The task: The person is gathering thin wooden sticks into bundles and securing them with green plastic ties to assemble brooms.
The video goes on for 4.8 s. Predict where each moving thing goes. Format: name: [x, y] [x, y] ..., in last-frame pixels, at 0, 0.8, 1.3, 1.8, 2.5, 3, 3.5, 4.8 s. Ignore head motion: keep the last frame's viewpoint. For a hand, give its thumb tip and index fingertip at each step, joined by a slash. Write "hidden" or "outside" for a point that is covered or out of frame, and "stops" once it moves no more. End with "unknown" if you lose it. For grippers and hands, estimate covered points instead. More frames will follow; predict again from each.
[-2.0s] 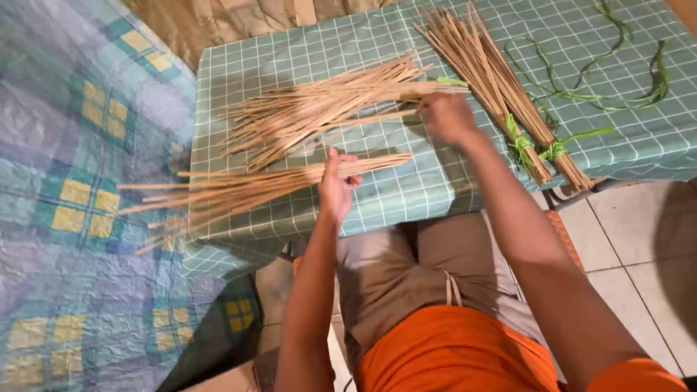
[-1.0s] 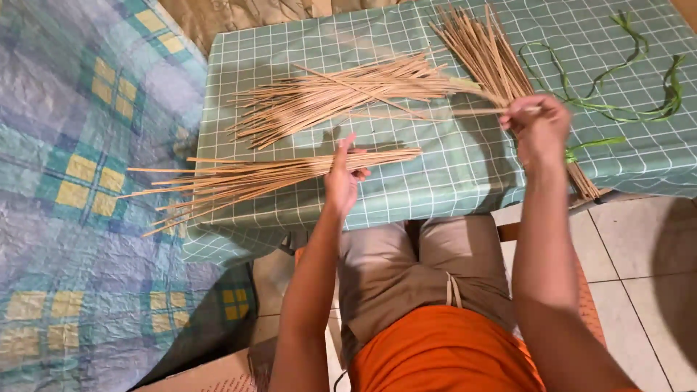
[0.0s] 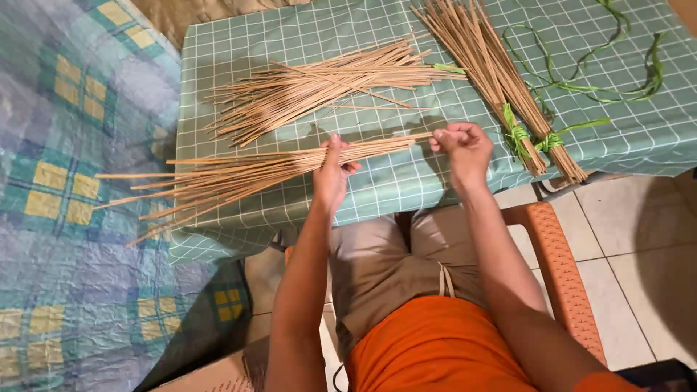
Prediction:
thin wooden stick: [346, 85] [346, 85] [365, 89] [385, 94] hidden hidden hidden hidden
thin wooden stick: [370, 107] [370, 107] [370, 107] [370, 107] [370, 107] [370, 107] [369, 109] [381, 117]
left hand: [332, 136]/[343, 147] [331, 138]/[346, 138] [334, 139]/[333, 124] [335, 137]/[329, 122] [329, 135]/[344, 144] [326, 133]/[342, 142] [326, 133]/[344, 136] [325, 137]/[336, 127]
right hand: [438, 131]/[448, 127] [426, 126]/[423, 121] [406, 106]/[405, 105] [438, 119]/[434, 120] [418, 144]/[406, 129] [422, 110]/[412, 102] [423, 112]/[417, 110] [460, 119]/[492, 103]

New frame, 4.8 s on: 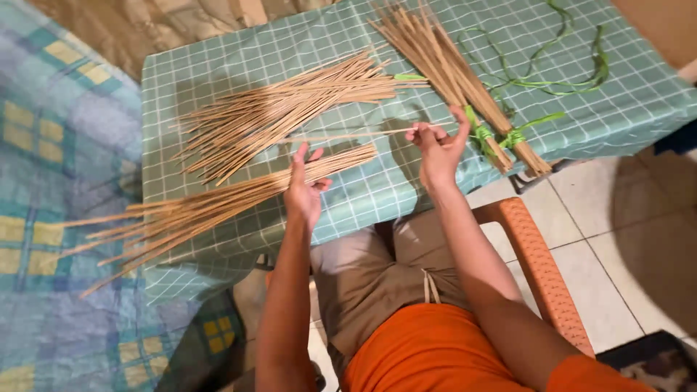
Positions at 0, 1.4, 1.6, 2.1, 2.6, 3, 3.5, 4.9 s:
left hand: [294, 158]/[305, 146] [296, 157]/[314, 161] [293, 157]/[313, 162] [297, 157]/[315, 162] [299, 154]/[320, 160] [297, 155]/[312, 146] [307, 160]/[316, 151] [286, 155]/[306, 163]
right hand: [424, 127]/[452, 109] [380, 149]/[377, 138] [381, 152]/[375, 139] [374, 100]/[366, 92] [367, 101]/[360, 99] [377, 107]/[368, 106] [371, 148]/[353, 146] [389, 150]/[426, 113]

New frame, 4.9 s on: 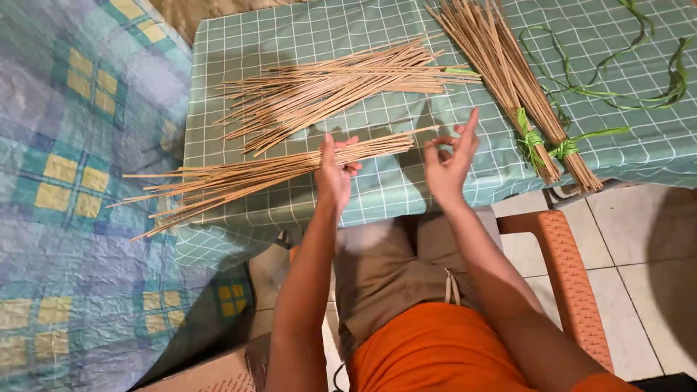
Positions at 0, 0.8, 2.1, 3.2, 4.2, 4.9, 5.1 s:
left hand: [327, 135]/[344, 146] [329, 138]/[344, 148] [333, 136]/[348, 148] [329, 135]/[343, 145] [326, 137]/[338, 147] [332, 136]/[338, 129] [333, 137]/[338, 129]
right hand: [430, 144]/[478, 111] [428, 149]/[432, 117] [435, 97]/[430, 86] [431, 125]/[430, 119] [444, 147]/[463, 112] [430, 117]/[433, 99] [435, 116]/[437, 109]

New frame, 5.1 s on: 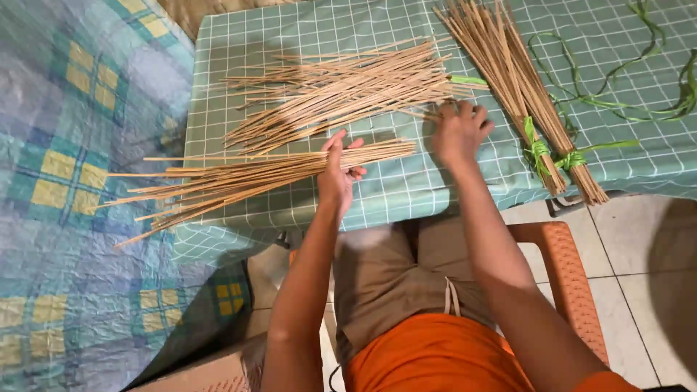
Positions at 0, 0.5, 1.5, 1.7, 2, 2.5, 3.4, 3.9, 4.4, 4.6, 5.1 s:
untied bundle of thin wooden sticks: [270, 170] [272, 169] [276, 167] [277, 165] [271, 166] [272, 175] [274, 175] [271, 180] [282, 174] stops
thin wooden stick: hidden [364, 95] [375, 121] [293, 144] [273, 138] hidden hidden hidden hidden hidden hidden
left hand: [337, 141]/[342, 133] [337, 140]/[343, 131] [349, 146]/[353, 132] [349, 149]/[350, 131] [352, 151]/[358, 140] [336, 143]/[339, 139] [337, 143]/[345, 138] [324, 142]/[346, 157] [337, 142]/[353, 144] [339, 142]/[355, 145] [341, 146]/[353, 145]
right hand: [441, 122]/[443, 114] [446, 128]/[446, 129] [444, 143]/[438, 141] [421, 151]/[411, 149] [421, 156]/[413, 153] [424, 143]/[426, 142] [418, 148]/[418, 121] [403, 149]/[408, 132] [432, 120]/[438, 112] [432, 119]/[433, 117] [495, 115]/[497, 114]

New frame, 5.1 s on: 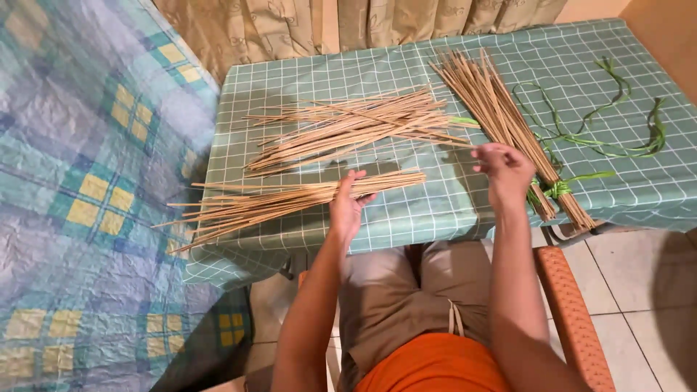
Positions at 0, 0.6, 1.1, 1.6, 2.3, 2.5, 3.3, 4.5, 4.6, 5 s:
stick bundle with long-tailed green tie: [524, 139] [524, 139] [524, 139] [524, 139] [524, 139] [524, 139] [524, 139] [520, 120] [534, 137] [534, 137]
thin wooden stick: [408, 128] [527, 147] [466, 133] [396, 158] hidden hidden hidden hidden hidden hidden
right hand: [485, 147]/[487, 147] [613, 180]/[619, 166] [538, 156]/[534, 160] [480, 156]/[479, 158] [434, 168]/[426, 177] [427, 172]/[422, 171] [486, 136]/[477, 134] [505, 97]/[518, 87] [465, 119]/[460, 115] [393, 134]/[392, 129]

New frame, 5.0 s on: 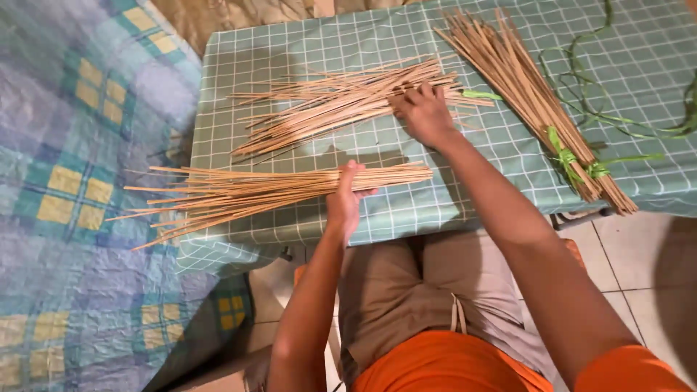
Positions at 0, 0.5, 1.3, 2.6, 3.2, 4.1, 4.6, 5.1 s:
thin wooden stick: hidden [383, 92] [391, 97] [377, 169] [372, 168] hidden hidden hidden
left hand: [351, 164]/[356, 168] [351, 161]/[361, 161] [345, 161]/[361, 164] [350, 163]/[357, 154] [347, 165]/[358, 162] [344, 162]/[355, 159] [351, 163]/[349, 146] [346, 163]/[356, 169]
right hand: [398, 114]/[397, 107] [436, 107]/[428, 105] [451, 154]/[456, 144] [457, 152]/[473, 138] [461, 151]/[479, 153] [435, 134]/[433, 125] [464, 126]/[463, 127] [441, 163]/[445, 158]

